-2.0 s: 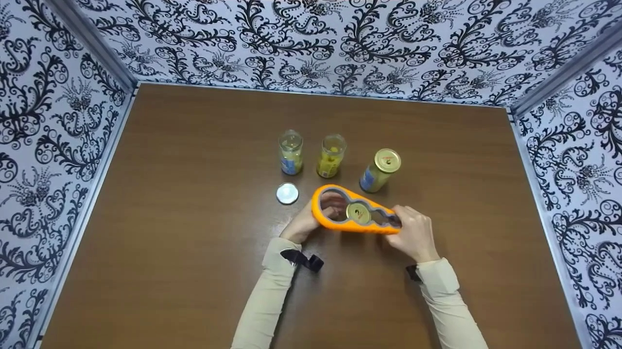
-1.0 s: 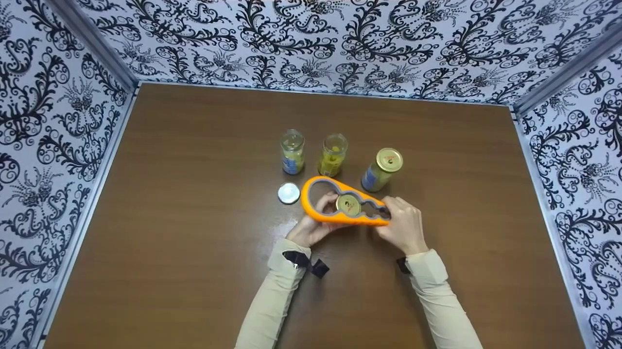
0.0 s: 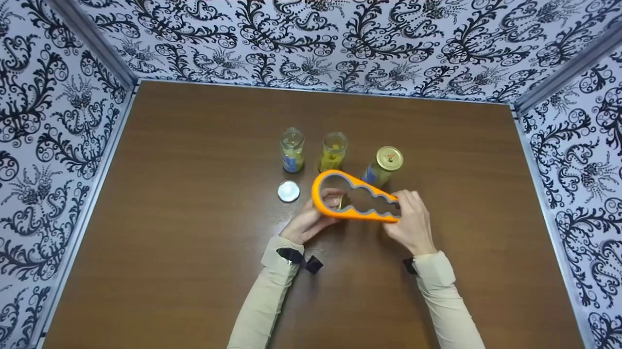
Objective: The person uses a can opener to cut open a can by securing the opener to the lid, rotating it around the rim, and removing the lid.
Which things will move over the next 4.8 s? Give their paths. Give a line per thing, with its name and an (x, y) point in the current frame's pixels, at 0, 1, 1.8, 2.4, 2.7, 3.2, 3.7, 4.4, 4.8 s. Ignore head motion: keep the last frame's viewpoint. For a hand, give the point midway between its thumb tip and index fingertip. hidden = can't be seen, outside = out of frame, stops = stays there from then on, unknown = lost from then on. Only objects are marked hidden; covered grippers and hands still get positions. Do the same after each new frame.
orange jar opener: (356, 199) (378, 194) (392, 204) (389, 204) (390, 204) (395, 205) (412, 206) (433, 201) (436, 199)
gold lid with white underside: (342, 202) (330, 200) (329, 193) (332, 194) (333, 194) (329, 193) stops
left hand: (345, 201) (336, 196) (338, 196) (337, 196) (337, 196) (346, 197) (365, 188) (385, 170) (386, 177)
right hand: (392, 211) (413, 211) (426, 223) (422, 224) (422, 224) (428, 224) (444, 230) (462, 229) (462, 229)

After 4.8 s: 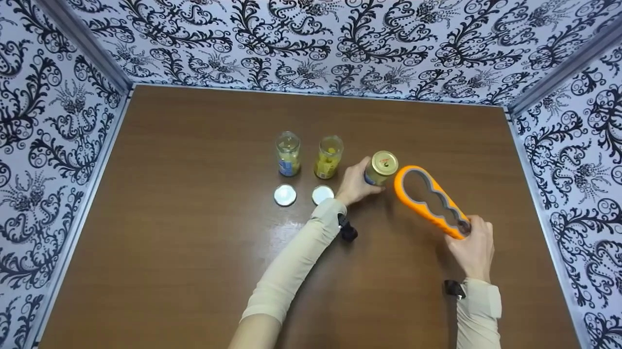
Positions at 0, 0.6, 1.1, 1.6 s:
orange jar opener: (431, 202) (433, 197) (417, 192) (387, 188)
gold lid with white underside: (384, 163) (375, 176) (362, 188) (349, 201)
glass jar with blue label: (376, 174) (368, 184) (354, 197) (342, 208)
left hand: (382, 180) (371, 188) (360, 202) (348, 212)
right hand: (458, 231) (459, 228) (446, 220) (418, 210)

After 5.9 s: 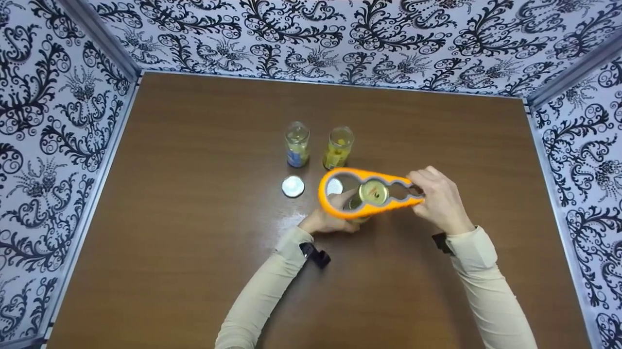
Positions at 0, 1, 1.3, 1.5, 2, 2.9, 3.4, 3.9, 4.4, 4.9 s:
orange jar opener: (370, 193) (416, 177) (422, 178) (424, 177) (425, 179) (425, 182) (424, 183) (421, 188) (406, 192) (379, 203)
gold lid with white underside: (373, 193) (419, 180) (424, 181) (426, 181) (426, 182) (427, 185) (425, 187) (423, 191) (409, 195) (382, 205)
glass jar with blue label: (362, 202) (370, 179) (373, 169) (376, 163) (380, 154) stops
left hand: (361, 211) (373, 189) (376, 178) (378, 172) (383, 162) (380, 155) (378, 163) (370, 179) (360, 187) (353, 200)
right hand: (417, 192) (448, 206) (452, 209) (455, 210) (453, 211) (452, 216) (449, 217) (448, 221) (435, 223) (414, 226)

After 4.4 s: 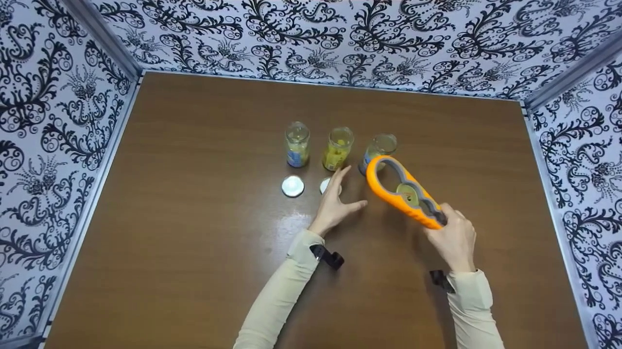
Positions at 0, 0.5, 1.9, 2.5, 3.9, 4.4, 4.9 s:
orange jar opener: (405, 192) (378, 203) (355, 209) (361, 207) (407, 197) (408, 199) (411, 203)
gold lid with white underside: (408, 195) (381, 205) (357, 211) (353, 209) (368, 196) stops
left hand: (360, 187) (353, 199) (353, 206) (354, 209) (377, 201) (376, 198) (378, 191)
right hand: (433, 223) (413, 226) (388, 224) (395, 223) (439, 224) (440, 227) (441, 230)

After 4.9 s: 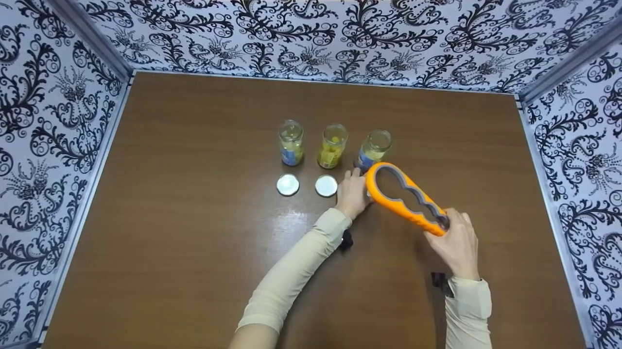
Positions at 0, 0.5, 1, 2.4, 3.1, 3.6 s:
orange jar opener: (406, 199) (408, 201) (405, 208) (347, 221) stops
left hand: (374, 188) (369, 188) (347, 184) (294, 185) stops
right hand: (437, 226) (438, 228) (438, 232) (383, 230) (375, 227) (373, 226)

